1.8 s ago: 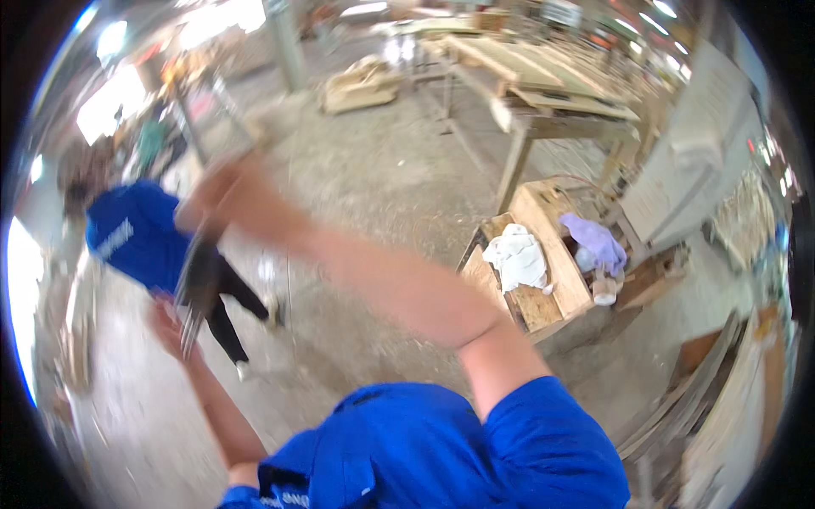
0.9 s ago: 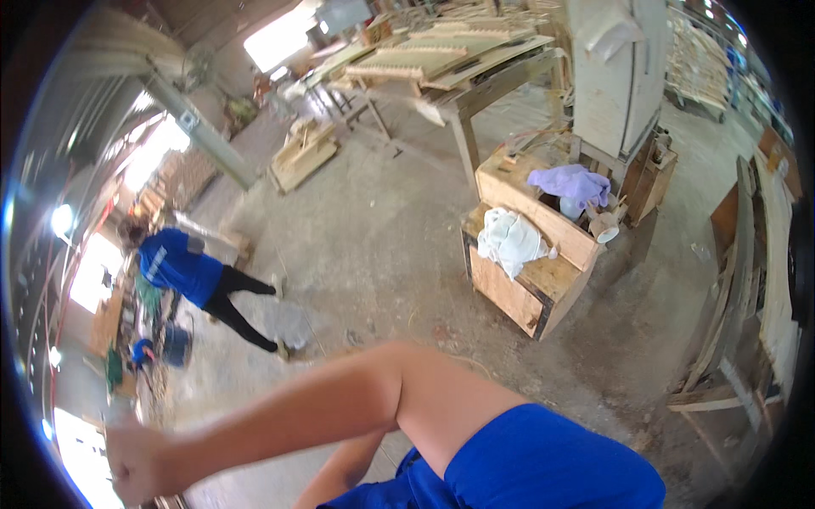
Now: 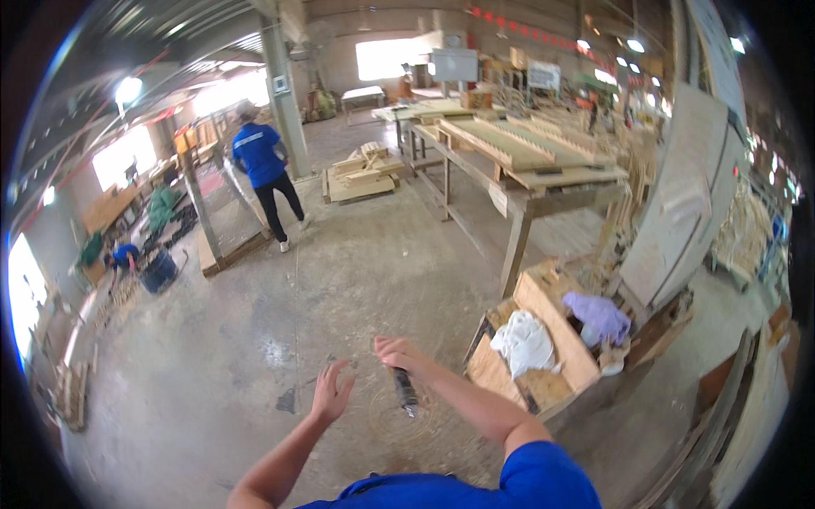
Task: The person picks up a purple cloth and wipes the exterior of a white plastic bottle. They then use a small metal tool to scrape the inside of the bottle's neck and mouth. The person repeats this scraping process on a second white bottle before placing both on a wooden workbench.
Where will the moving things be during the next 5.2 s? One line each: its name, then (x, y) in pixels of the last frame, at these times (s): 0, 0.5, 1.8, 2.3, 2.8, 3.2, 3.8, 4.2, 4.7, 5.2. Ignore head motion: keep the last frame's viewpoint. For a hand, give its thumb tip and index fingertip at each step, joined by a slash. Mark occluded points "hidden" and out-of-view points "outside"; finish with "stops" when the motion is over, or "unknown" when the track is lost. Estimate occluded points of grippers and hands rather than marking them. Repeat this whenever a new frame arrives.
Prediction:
yellow air hose with nozzle: (402, 382) (503, 397) hidden hidden (482, 404) (402, 426) (422, 421) (443, 394) (451, 363) (437, 325)
left hand: (355, 381)/(352, 366) (505, 386)/(478, 380) (406, 411)/(411, 394) (298, 483)/(294, 477) (317, 489)/(314, 486) (338, 465)/(341, 466) (394, 461)/(394, 475) (403, 417)/(402, 427) (371, 350)/(371, 354) (345, 295)/(348, 299)
right hand: (382, 363)/(393, 369) (547, 381)/(534, 346) unknown

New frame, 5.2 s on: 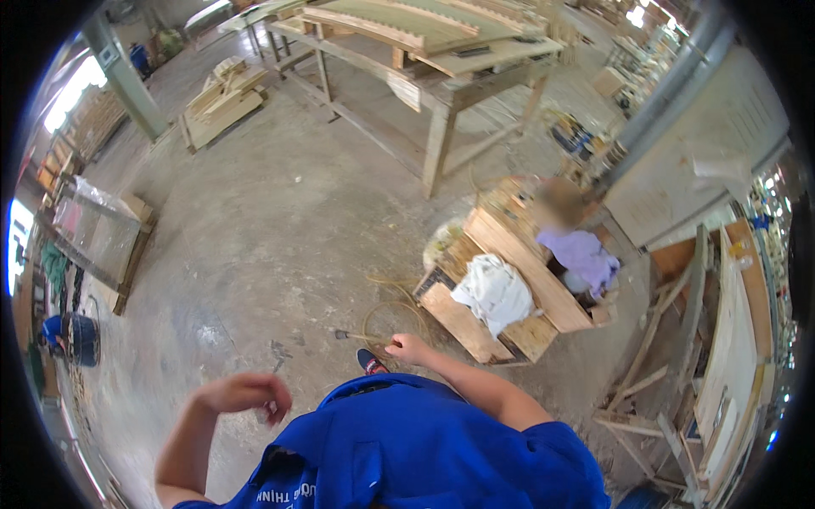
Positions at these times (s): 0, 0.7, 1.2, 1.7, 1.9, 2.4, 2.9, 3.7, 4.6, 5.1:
yellow air hose with nozzle: (388, 318) (350, 268) (344, 233) (337, 219) (341, 223) (309, 182) (274, 175) (232, 127) (374, 120) (336, 118)
left hand: (277, 401)/(285, 407) (311, 388)/(313, 390) (306, 354)/(308, 354) (278, 273)/(266, 258) (305, 219)/(296, 203) (273, 215)/(286, 215) (243, 169)/(245, 170) (180, 143)/(179, 137) (338, 120)/(334, 124) (317, 102)/(333, 109)
right hand: (383, 349)/(391, 349) (370, 290)/(376, 295) (356, 233)/(363, 240) (338, 207)/(348, 210) (315, 207)/(320, 205) (347, 161)/(353, 171) (318, 220)/(316, 225) (346, 133)/(340, 126) (425, 114)/(428, 112) (346, 128)/(348, 121)

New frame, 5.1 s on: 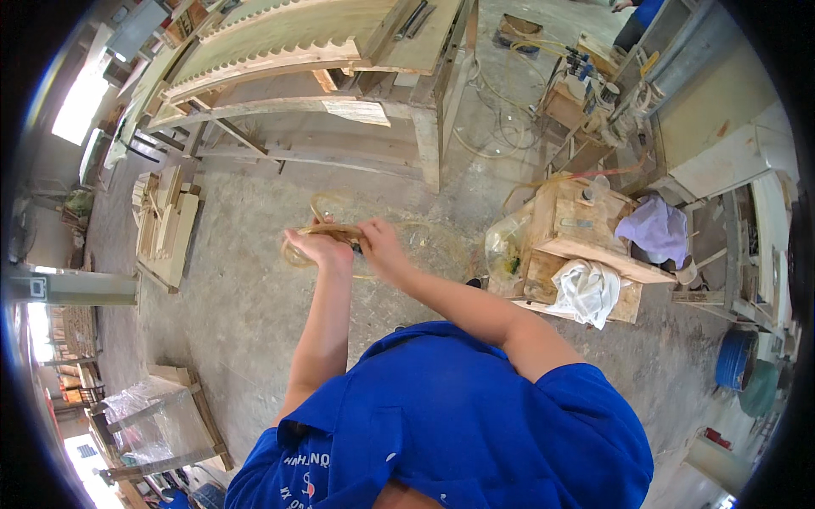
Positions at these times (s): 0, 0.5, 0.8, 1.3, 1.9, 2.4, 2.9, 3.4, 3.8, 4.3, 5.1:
yellow air hose with nozzle: (331, 237) (176, 276) (162, 310) (338, 251) (328, 171) (111, 309) (151, 269) (426, 204) (424, 135) (403, 84) (454, 143)
left hand: (288, 231)/(314, 224) (156, 315)/(154, 307) (141, 368)/(140, 362) (291, 281)/(301, 295) (298, 172)/(276, 139) (89, 380)/(93, 380) (190, 267)/(178, 262) (348, 185)/(364, 200) (337, 154)/(341, 146) (354, 120)/(352, 132) (455, 130)/(471, 89)
right hand: (355, 242)/(351, 231) (420, 206)/(443, 181) (316, 228)/(316, 236) (383, 184)/(382, 200) (464, 215)/(465, 219) (452, 136)/(451, 107) (353, 310)/(356, 295) (445, 133)/(465, 131) (463, 142)/(460, 136) (458, 149)/(432, 150) (490, 148)/(486, 139)

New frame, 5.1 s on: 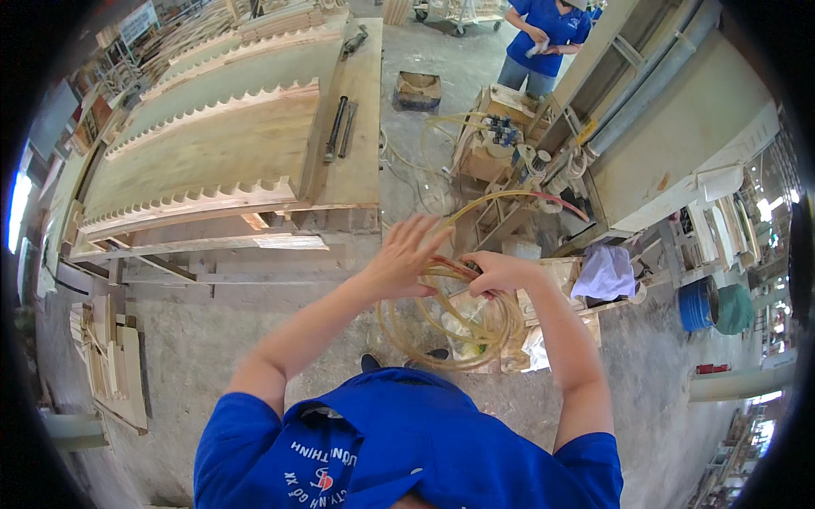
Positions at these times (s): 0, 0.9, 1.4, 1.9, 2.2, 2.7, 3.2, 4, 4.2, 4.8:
yellow air hose with nozzle: (448, 309) (530, 206) (581, 147) (560, 171) (566, 178) stops
purple cloth: (605, 274) (605, 274) (605, 274) (605, 274) (605, 274) (605, 274) (605, 274) (605, 274) (603, 274) (668, 262)
left hand: (436, 279)/(450, 237) (494, 173)/(482, 163) (547, 118)/(541, 114) (528, 189)/(517, 176) (508, 196)/(493, 196) (493, 221)/(480, 213) (394, 358)/(383, 356) (456, 336)/(450, 336) (477, 346)/(471, 348) (630, 278)/(640, 246)
right hand: (476, 295)/(463, 276) (552, 224)/(561, 208) (613, 147)/(624, 137) (578, 176)/(593, 162) (583, 189)/(609, 173) (604, 243)/(625, 233) (500, 392)/(502, 394) (600, 289)/(603, 298) (617, 290)/(612, 294) (705, 225)/(702, 224)

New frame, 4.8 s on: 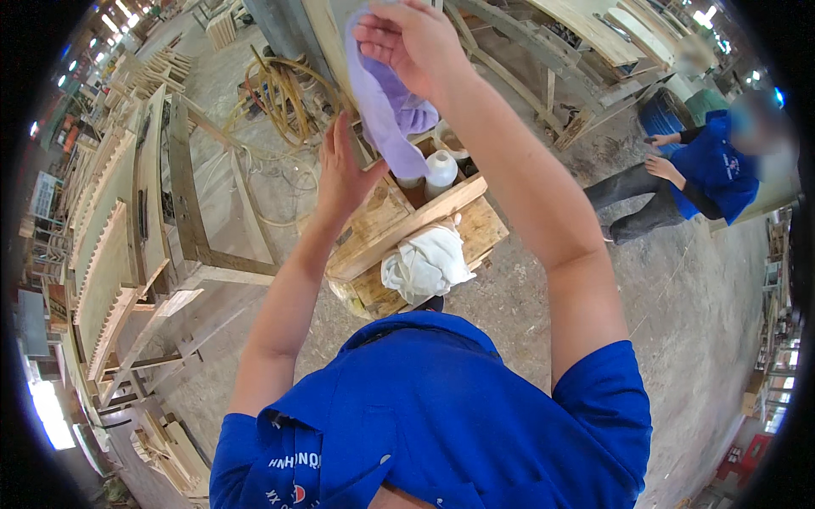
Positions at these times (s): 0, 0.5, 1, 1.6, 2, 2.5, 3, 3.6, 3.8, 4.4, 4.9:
purple cloth: (387, 102) (352, 201) (459, 224) (591, 192) (569, 182) (553, 181) (446, 236) (394, 260) (405, 232) (419, 212) (380, 164)
white plastic bottle: (441, 171) (441, 171) (441, 171) (443, 172) (436, 171) (337, 212) (290, 243) (301, 266) (312, 261) (349, 217) (414, 213)
left hand: (384, 157)/(351, 115) (272, 220)/(276, 204) (407, 219)/(404, 201) (456, 182)/(413, 179) (433, 188)/(395, 182) (280, 233)/(277, 213) (222, 284)/(226, 224) (306, 264)/(263, 247) (300, 270)/(282, 230) (338, 233)/(327, 207) (420, 216)/(333, 212)
right hand: (379, 3)/(383, 7) (436, 145)/(442, 143) (499, 216)/(489, 202) (603, 206)/(599, 195) (589, 201)/(586, 186) (576, 190)/(563, 180) (449, 249)/(421, 223) (384, 252)/(361, 225) (396, 245)/(374, 223) (408, 243)/(394, 185) (375, 169)/(351, 150)

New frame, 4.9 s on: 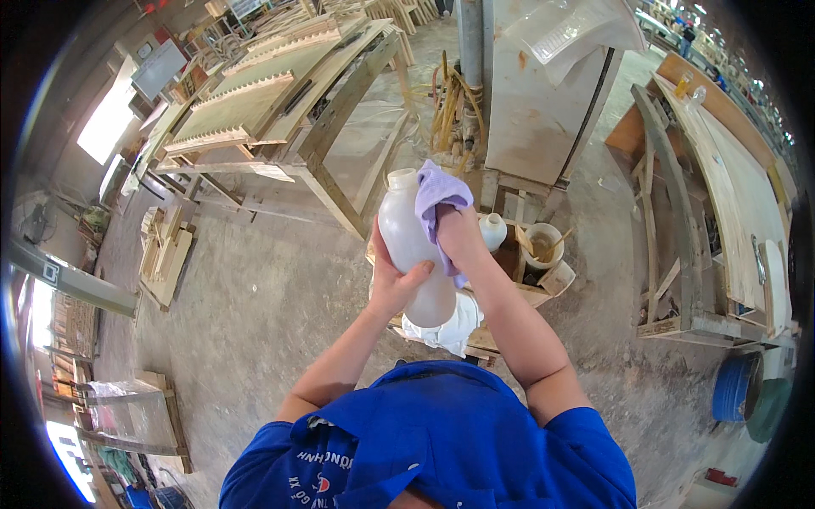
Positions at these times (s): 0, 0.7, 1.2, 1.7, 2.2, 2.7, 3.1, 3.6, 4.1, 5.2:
purple cloth: (441, 204) (429, 191) (412, 229) (430, 224) (428, 172) (456, 176) (478, 173) (467, 167) (473, 168) (468, 203)
white plastic bottle: (413, 248) (413, 242) (415, 273) (411, 296) (412, 231) (428, 247) (436, 242) (429, 247) (442, 251) (449, 241)
left hand: (432, 260)/(384, 206) (431, 266)/(369, 208) (426, 267)/(393, 227) (410, 287)/(423, 242) (398, 284)/(330, 241) (378, 272)/(390, 253) (399, 276)/(383, 250) (408, 284)/(362, 245) (389, 277)/(436, 279) (465, 273)/(420, 220)
right hand: (430, 203)/(429, 178) (427, 197)/(410, 179) (421, 219)/(418, 192) (425, 203)/(420, 181) (479, 114)/(468, 107) (511, 133)/(497, 129) (518, 138)/(509, 133) (522, 129)/(507, 124) (494, 137)/(466, 142) (471, 213)/(466, 202)

